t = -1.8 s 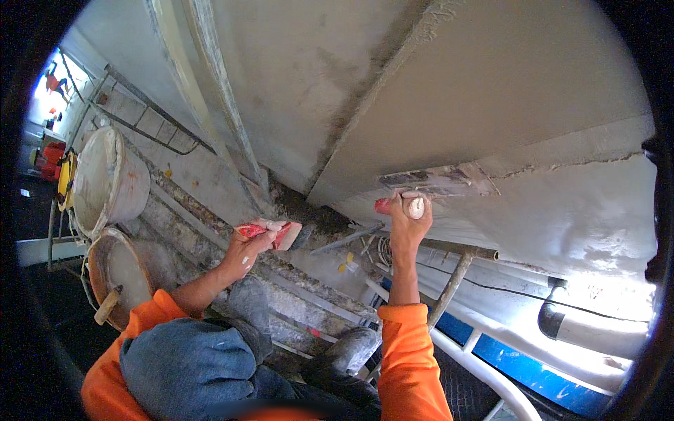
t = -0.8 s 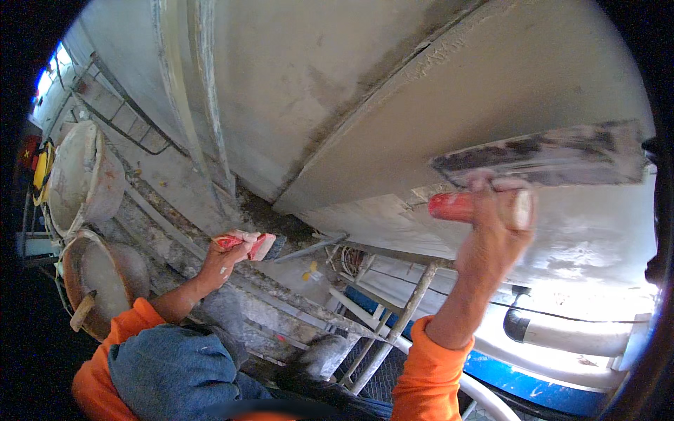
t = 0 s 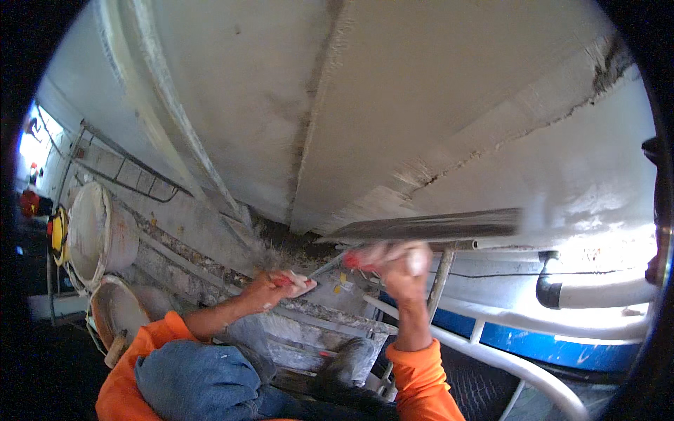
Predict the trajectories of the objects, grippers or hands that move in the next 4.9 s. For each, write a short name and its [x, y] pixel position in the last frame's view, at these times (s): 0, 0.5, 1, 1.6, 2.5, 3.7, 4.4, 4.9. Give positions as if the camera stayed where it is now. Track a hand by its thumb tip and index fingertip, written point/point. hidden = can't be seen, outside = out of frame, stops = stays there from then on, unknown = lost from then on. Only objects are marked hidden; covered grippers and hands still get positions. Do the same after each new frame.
steel plastering trowel with red handle: [416, 234] [413, 170] [371, 195] [331, 230] [420, 235] [367, 214] [375, 208] [395, 196]
paintbrush with red handle: [291, 281] [262, 271] [245, 278] [241, 270] [276, 281] [248, 280] [252, 280] [254, 283]
left hand: [295, 289]/[301, 287] [263, 275]/[267, 272] [244, 281]/[248, 278] [232, 274]/[236, 267] [281, 289]/[288, 287] [247, 287]/[253, 281] [249, 289]/[254, 279] [252, 291]/[258, 287]
right hand: [374, 266]/[382, 261] [375, 201]/[381, 203] [347, 214]/[352, 213] [329, 251]/[331, 245] [410, 253]/[417, 236] [363, 223]/[364, 208] [370, 219]/[371, 201] [386, 204]/[388, 190]

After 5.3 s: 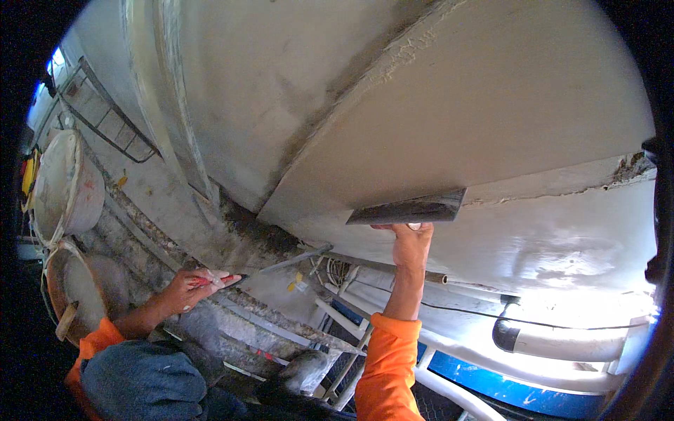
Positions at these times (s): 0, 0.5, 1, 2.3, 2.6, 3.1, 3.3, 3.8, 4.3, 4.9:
steel plastering trowel with red handle: [409, 210] [499, 199] [272, 269] [213, 235] [287, 280] [379, 319] [373, 310] [84, 237] [584, 311] [640, 227]
paintbrush with red handle: [216, 280] [218, 283] [199, 260] [209, 298] [192, 229] [211, 207] [181, 184] hidden outside [263, 241]
left hand: [216, 289]/[221, 285] [221, 293]/[223, 284] [195, 270]/[201, 252] [195, 270]/[198, 257] [186, 225]/[188, 219] [186, 196]/[198, 190] [144, 178]/[163, 168] unknown
right hand: [388, 218]/[394, 205] [474, 220]/[484, 199] [289, 289]/[291, 282] [245, 280]/[257, 265] [317, 303]/[324, 287] [396, 345]/[397, 328] [386, 340]/[399, 312] [173, 362]/[200, 213] [590, 303]/[581, 280] [623, 294]/[610, 254]

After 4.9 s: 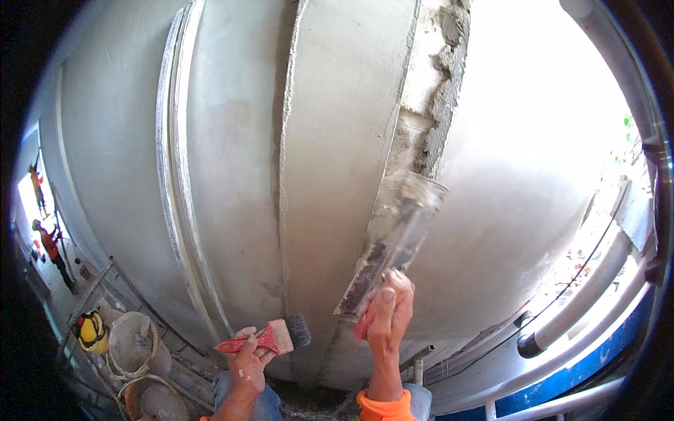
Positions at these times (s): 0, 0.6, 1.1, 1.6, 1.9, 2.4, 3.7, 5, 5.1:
steel plastering trowel with red handle: [392, 250] [395, 168] [391, 161] [349, 284] [327, 314] [318, 320] [389, 325] [398, 103] [386, 123]
paintbrush with red handle: [269, 337] [246, 333] [246, 333] [200, 335] [124, 366] [160, 400] [344, 369] [250, 306] [249, 304]
left hand: [250, 339]/[250, 330] [221, 336]/[225, 325] [219, 335]/[225, 324] [187, 344]/[187, 332] [126, 365]/[123, 362] [161, 394]/[156, 396] [326, 394]/[347, 379] [215, 310]/[223, 298] [213, 308]/[221, 298]
right hand: [393, 285]/[389, 275] [390, 198]/[390, 199] [382, 191]/[385, 195] [353, 319]/[356, 313] [336, 345]/[346, 335] [328, 345]/[341, 344] [413, 339]/[384, 341] [386, 126]/[404, 135] [373, 145]/[393, 153]

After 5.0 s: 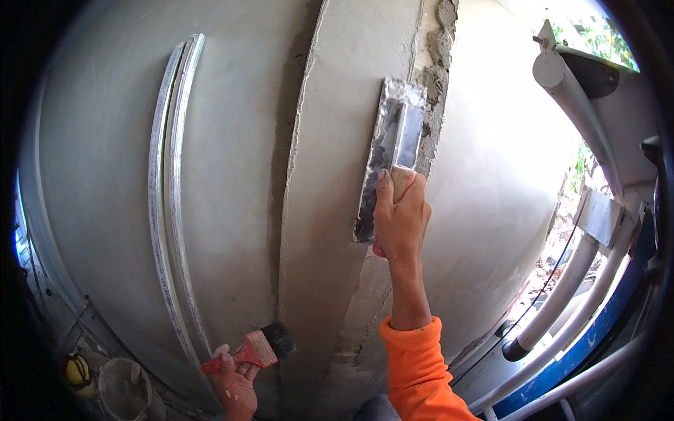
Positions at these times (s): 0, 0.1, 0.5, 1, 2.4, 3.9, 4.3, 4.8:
steel plastering trowel with red handle: [390, 161] [379, 178] [387, 167] [383, 180] [408, 167] [381, 207] [354, 264] [402, 298]
paintbrush with red handle: [253, 349] [250, 348] [250, 346] [252, 347] [324, 378] [277, 353] [257, 339] [335, 388]
left hand: [221, 357]/[223, 344] [218, 355]/[220, 344] [219, 354]/[223, 341] [220, 353]/[228, 345] [326, 392]/[335, 387] [264, 359]/[261, 349] [242, 350]/[236, 341] [333, 405]/[341, 402]
right hand: [381, 182]/[394, 188] [369, 199]/[384, 204] [380, 190]/[392, 196] [375, 201]/[388, 205] [405, 184]/[419, 186] [376, 230]/[389, 234] [347, 299]/[364, 292] [420, 308]/[405, 303]

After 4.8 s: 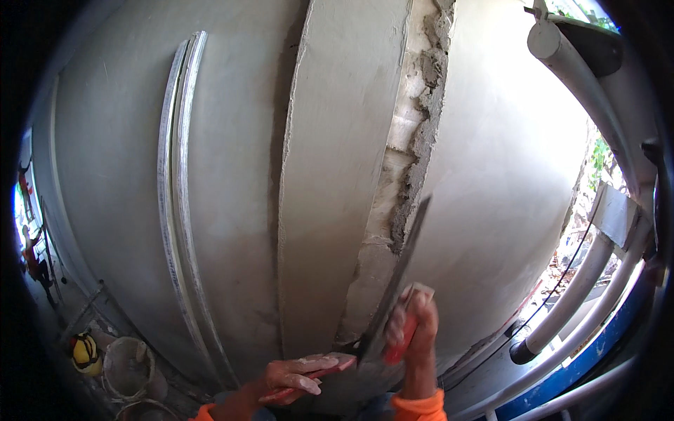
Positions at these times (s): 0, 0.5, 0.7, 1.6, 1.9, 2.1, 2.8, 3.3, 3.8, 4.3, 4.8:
steel plastering trowel with red handle: [397, 286] [357, 228] [347, 252] [343, 271] [340, 350] [396, 281] [374, 229] [350, 282] [343, 325] [351, 339] [348, 345]
paintbrush with red handle: [319, 373] [296, 356] [278, 343] [248, 324] [319, 330] [315, 370] [305, 369] [286, 353] [232, 341] [148, 404] [134, 402]
left hand: [316, 390]/[323, 387] [298, 370]/[301, 369] [280, 353]/[280, 350] [245, 333]/[242, 329] [300, 368]/[308, 363] [304, 400]/[309, 396] [301, 391]/[307, 390] [291, 368]/[292, 366] [234, 349]/[234, 340] [152, 402]/[148, 400] outside
right hand: [415, 299]/[400, 293] [345, 257]/[364, 254] [339, 275]/[359, 270] [332, 302]/[348, 300] [371, 346]/[356, 353] [412, 270]/[409, 271] [364, 259]/[381, 257] [342, 305]/[360, 301] [336, 352]/[347, 347] [349, 361]/[360, 358] [349, 368]/[356, 366]

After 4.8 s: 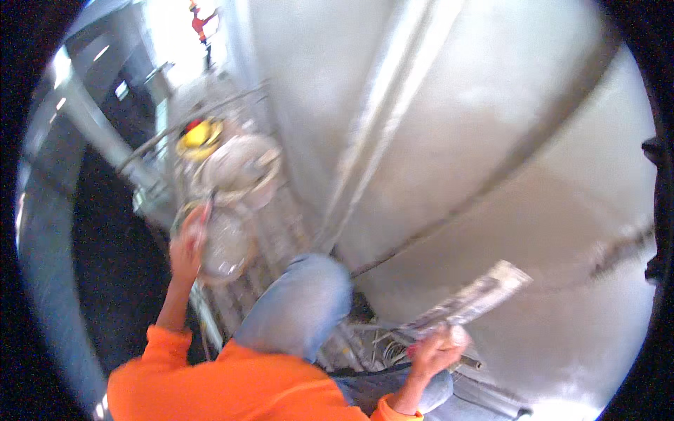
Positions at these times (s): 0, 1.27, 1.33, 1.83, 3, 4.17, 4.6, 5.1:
steel plastering trowel with red handle: [461, 305] hidden [650, 141] hidden [596, 224] [596, 279] [656, 215] [650, 203]
paintbrush with red handle: [204, 216] [412, 298] [412, 298] [391, 245] [391, 233] [399, 300] stops
left hand: [202, 242]/[200, 238] [387, 308]/[399, 307] [385, 308]/[396, 308] [361, 232]/[369, 229] [361, 218]/[373, 213] [388, 314]/[392, 317] [389, 310]/[395, 307] [388, 308]/[391, 307]

